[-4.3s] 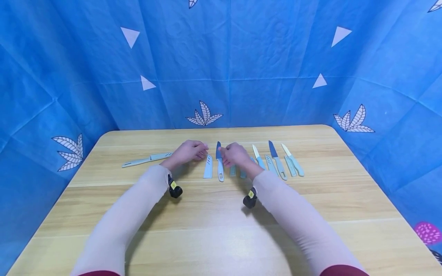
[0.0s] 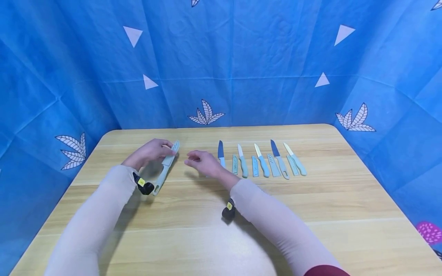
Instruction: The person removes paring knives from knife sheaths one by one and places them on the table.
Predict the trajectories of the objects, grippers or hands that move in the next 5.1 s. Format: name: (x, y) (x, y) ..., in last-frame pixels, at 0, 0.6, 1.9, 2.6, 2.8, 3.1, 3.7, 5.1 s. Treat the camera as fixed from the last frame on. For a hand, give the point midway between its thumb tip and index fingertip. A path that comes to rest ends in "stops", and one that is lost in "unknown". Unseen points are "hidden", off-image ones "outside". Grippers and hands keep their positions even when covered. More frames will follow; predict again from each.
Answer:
paring knife with pale green handle: (166, 168) (175, 166) (184, 167) (191, 170) (194, 172) (199, 175) (209, 179) (215, 188)
pale green slotted knife sheath: (171, 154) (175, 150) (174, 153) (180, 161) (182, 163) (186, 166) (194, 171) (201, 180)
left hand: (172, 152) (174, 147) (169, 144) (173, 148) (175, 150) (177, 153) (184, 158) (192, 166)
right hand: (182, 158) (177, 161) (178, 169) (187, 173) (189, 176) (193, 178) (204, 182) (212, 192)

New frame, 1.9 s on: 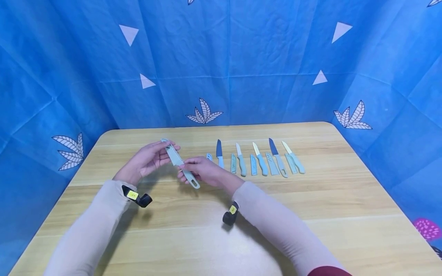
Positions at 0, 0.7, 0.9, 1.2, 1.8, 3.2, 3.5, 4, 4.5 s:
paring knife with pale green handle: (182, 166) (190, 170) (192, 171) (197, 174) (207, 178) (213, 187) (216, 187) (217, 188) (219, 187)
pale green slotted knife sheath: (172, 153) (178, 160) (180, 163) (184, 166) (193, 170) (200, 179) (202, 180) stops
left hand: (167, 143) (171, 147) (173, 150) (175, 152) (182, 157) (190, 165) (191, 167) stops
right hand: (177, 168) (185, 173) (187, 175) (191, 177) (202, 181) (210, 191) (212, 191) (213, 192) (216, 192)

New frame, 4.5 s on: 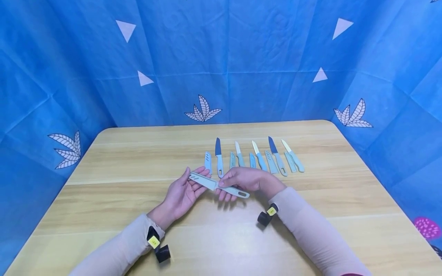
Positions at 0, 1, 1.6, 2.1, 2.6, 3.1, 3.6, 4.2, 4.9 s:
paring knife with pale green handle: (218, 186) (220, 187) (221, 186) (223, 186) (225, 185) (227, 184) (228, 183) (230, 182) (233, 177)
pale green slotted knife sheath: (203, 181) (201, 180) (200, 180) (198, 178) (197, 177) (194, 176) (191, 174) (189, 173) (188, 170)
left hand: (192, 168) (191, 168) (190, 167) (188, 167) (186, 165) (183, 164) (180, 163) (177, 163) (175, 160)
right hand: (215, 191) (217, 191) (219, 191) (220, 191) (222, 190) (225, 189) (226, 188) (228, 187) (231, 182)

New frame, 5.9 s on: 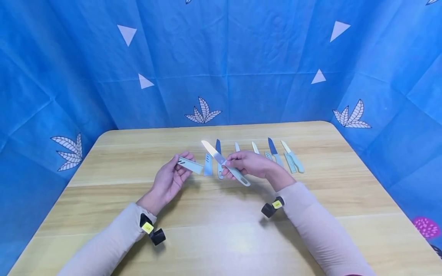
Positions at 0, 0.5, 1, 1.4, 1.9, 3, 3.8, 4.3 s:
paring knife with pale green handle: (225, 163) (217, 158) (212, 155) (210, 154) (206, 152) (202, 152) stops
pale green slotted knife sheath: (190, 165) (188, 163) (187, 160) (186, 157) (184, 155) (183, 154) (184, 158) (184, 161)
left hand: (178, 154) (178, 150) (178, 146) (177, 144) (176, 142) (177, 142) (179, 146) (181, 148)
right hand: (222, 167) (213, 161) (206, 156) (204, 154) (201, 152) (196, 152) stops

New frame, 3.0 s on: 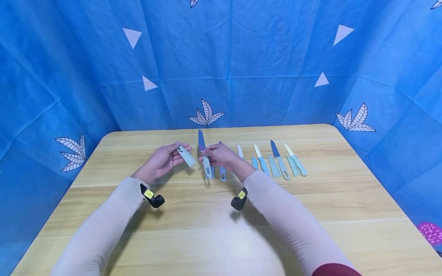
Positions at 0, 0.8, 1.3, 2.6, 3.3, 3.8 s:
paring knife with pale green handle: (204, 154) (203, 156) (203, 155) (201, 159) (199, 162) (198, 162)
pale green slotted knife sheath: (186, 156) (187, 160) (187, 162) (186, 164) (186, 168) (187, 170)
left hand: (180, 143) (182, 148) (184, 150) (186, 151) (185, 156) (185, 158)
right hand: (199, 153) (198, 154) (198, 154) (196, 158) (195, 161) (195, 163)

